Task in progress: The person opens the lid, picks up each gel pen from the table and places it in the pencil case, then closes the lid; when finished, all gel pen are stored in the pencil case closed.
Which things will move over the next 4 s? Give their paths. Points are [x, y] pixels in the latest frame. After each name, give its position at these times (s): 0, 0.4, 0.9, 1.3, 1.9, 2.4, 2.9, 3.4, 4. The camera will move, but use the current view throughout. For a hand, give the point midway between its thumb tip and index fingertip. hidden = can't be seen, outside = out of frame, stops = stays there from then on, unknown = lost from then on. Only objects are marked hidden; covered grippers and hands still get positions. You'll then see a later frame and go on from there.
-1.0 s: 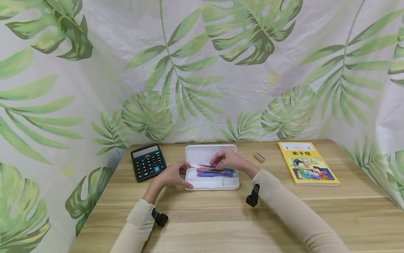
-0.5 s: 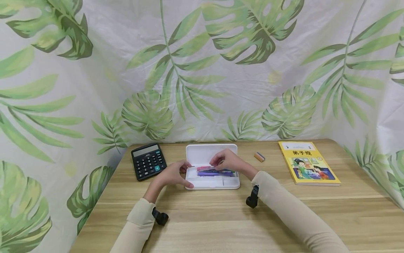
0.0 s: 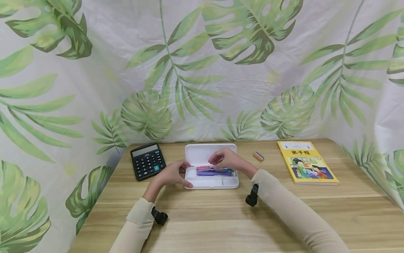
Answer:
right hand: [205, 164] [205, 158] [205, 142] [203, 141] [204, 145] [203, 153] [204, 165] [205, 177] [205, 181]

